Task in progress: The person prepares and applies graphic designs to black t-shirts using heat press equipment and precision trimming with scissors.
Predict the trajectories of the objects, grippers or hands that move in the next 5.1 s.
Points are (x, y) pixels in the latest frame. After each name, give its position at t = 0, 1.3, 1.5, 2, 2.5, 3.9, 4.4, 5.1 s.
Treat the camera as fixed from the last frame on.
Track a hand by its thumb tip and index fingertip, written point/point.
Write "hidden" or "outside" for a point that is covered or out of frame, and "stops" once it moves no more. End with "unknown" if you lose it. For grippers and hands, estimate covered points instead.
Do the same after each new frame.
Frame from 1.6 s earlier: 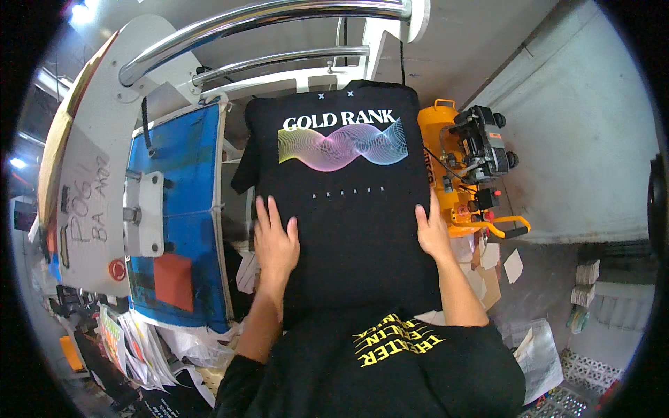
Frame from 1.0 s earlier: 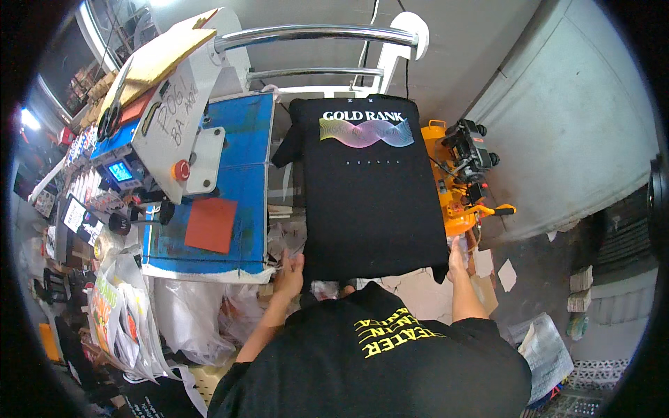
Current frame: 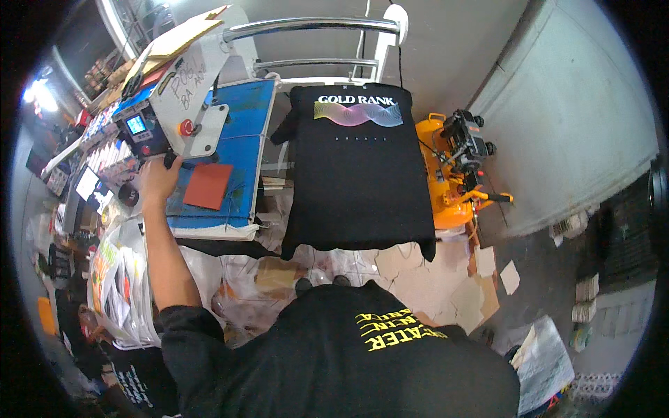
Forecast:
heat press head with blue plate: (201, 125) (206, 112) (226, 113) (289, 112) (368, 113) stops
plain black t-shirt: (225, 248) (225, 248) (225, 248) (225, 248) (225, 248) (197, 196) (187, 189) (153, 185)
left hand: (177, 155)/(165, 162) (179, 159)/(172, 152) (207, 164)/(193, 156) (171, 215)/(168, 209) (180, 155)/(180, 146) (179, 164)/(178, 154) (163, 164)/(161, 159) (109, 173)/(109, 168)
right hand: (400, 316)/(404, 317) (395, 289)/(395, 292) (400, 252)/(399, 255) (290, 132)/(337, 100) (418, 116)/(447, 116) (225, 156)/(231, 149) (233, 141)/(242, 141) (235, 157)/(240, 155)

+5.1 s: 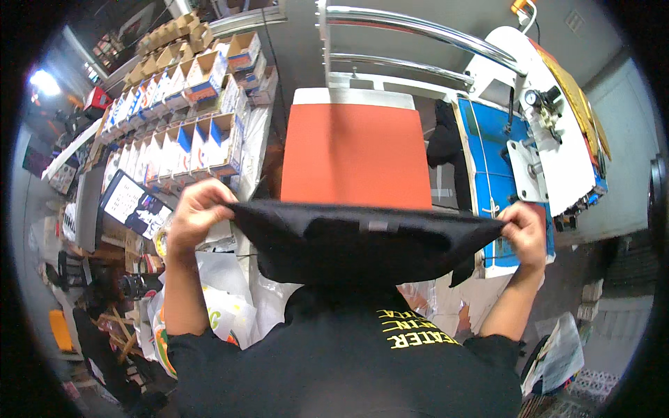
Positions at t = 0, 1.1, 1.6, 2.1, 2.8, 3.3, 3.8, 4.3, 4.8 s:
plain black t-shirt: (355, 242) (355, 174) (357, 180) (357, 187) (356, 190) (358, 189) (355, 195) (361, 197) (360, 182)
left hand: (230, 213)/(229, 206) (291, 91)/(288, 88) (354, 130)/(352, 113) (269, 231)/(269, 226) (267, 250)/(268, 247) (267, 251)/(267, 250) (266, 248)/(270, 247) (257, 246)/(264, 247) (271, 184)/(295, 190)
right hand: (500, 227)/(502, 225) (422, 100)/(426, 100) (362, 131)/(370, 114) (436, 242)/(432, 236) (446, 251)/(442, 253) (445, 248)/(440, 249) (446, 253)/(439, 255) (446, 252)/(438, 254) (440, 187)/(419, 191)

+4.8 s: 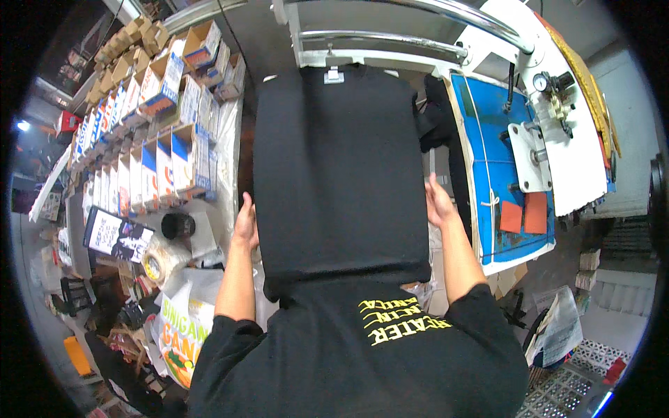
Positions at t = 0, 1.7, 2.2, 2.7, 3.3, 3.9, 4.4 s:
plain black t-shirt: (341, 176) (355, 200) stops
Sinigang Gang transfer sheet: (186, 336) (186, 336) (184, 351) (284, 299) (316, 141) (322, 164) (325, 170)
black-handled scissors: hidden hidden hidden hidden (400, 272) (392, 260) (389, 258)
left hand: (245, 193)/(272, 193) (245, 285)/(236, 278) (196, 363)/(188, 356) (295, 324)/(295, 300) (266, 211)/(256, 199) (360, 207)/(363, 182) (380, 226)/(386, 222)

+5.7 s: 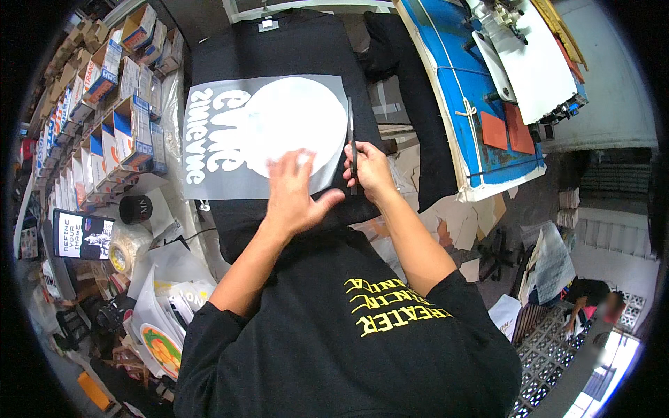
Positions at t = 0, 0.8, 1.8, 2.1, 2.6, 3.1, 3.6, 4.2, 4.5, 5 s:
Sinigang Gang transfer sheet: (270, 136) (283, 113) (283, 124) (289, 138) (270, 118) (272, 118) (273, 118) (280, 126) (280, 132) (274, 132)
black-handled scissors: (352, 146) (346, 202) (348, 168) (368, 171) (400, 175) (360, 192) (359, 199) (360, 169) (361, 153) (390, 140)
left hand: (329, 190)/(314, 160) (331, 180)/(335, 159) (337, 181)/(341, 175) (340, 196)/(343, 191) (277, 155)/(253, 138) (336, 171)/(342, 149) (341, 161)/(345, 152) (350, 169)/(353, 163) (349, 177)/(354, 171) (304, 173)/(277, 151)
right hand: (350, 147)/(349, 145) (340, 212)/(340, 203) (344, 163)/(340, 165) (349, 139)/(342, 141) (404, 179)/(393, 174) (357, 199)/(352, 192) (354, 201)/(351, 196) (354, 169)/(349, 169) (356, 154)/(351, 153) (387, 160)/(382, 155)

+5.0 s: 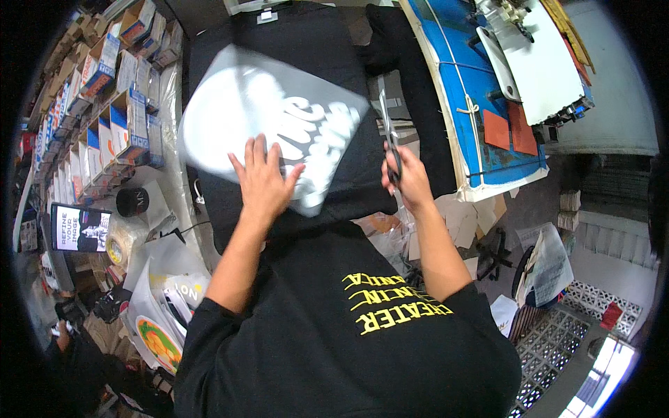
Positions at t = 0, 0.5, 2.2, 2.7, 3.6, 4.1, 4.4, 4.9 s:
Sinigang Gang transfer sheet: (270, 125) (276, 111) (271, 138) (269, 136) (255, 105) (258, 123) stops
black-handled scissors: (389, 136) (347, 203) (338, 148) (379, 68) (362, 224) (330, 215) (330, 215) (329, 196)
left hand: (300, 168)/(273, 145) (310, 175)/(312, 149) (318, 202)/(324, 195) (273, 188)/(273, 181) (281, 175)/(276, 142) (308, 184)/(309, 164) (310, 184)/(309, 168) (311, 186)/(315, 178)
right hand: (385, 157)/(380, 151) (343, 217)/(340, 204) (334, 152)/(330, 154) (369, 82)/(371, 77) (361, 241)/(356, 225) (326, 228)/(324, 214) (324, 227)/(325, 213) (322, 203)/(322, 196)

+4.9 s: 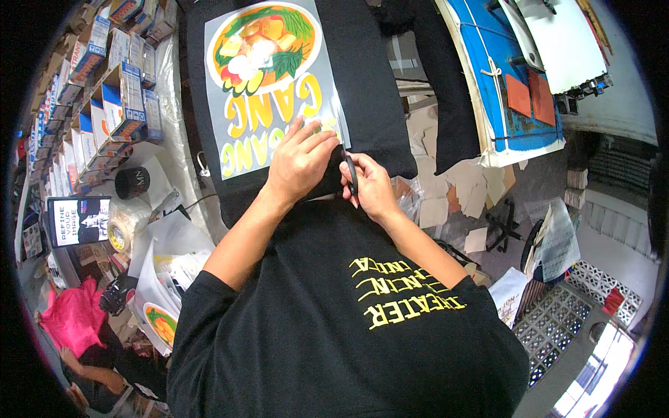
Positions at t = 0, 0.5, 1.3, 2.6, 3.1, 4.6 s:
Sinigang Gang transfer sheet: (272, 86) (270, 94) (250, 93) (274, 93) (289, 78) (290, 79)
black-handled scissors: (347, 159) (341, 128) (433, 113) hidden hidden hidden
left hand: (327, 148)/(333, 139) (328, 156)/(334, 149) (251, 181)/(254, 173) (262, 152)/(247, 113) (264, 127)/(248, 98) (260, 161)/(250, 140)
right hand: (339, 166)/(338, 160) (338, 133)/(332, 131) (415, 120)/(427, 112) (568, 22)/(572, 9) (350, 136)/(354, 104) (357, 136)/(362, 112)

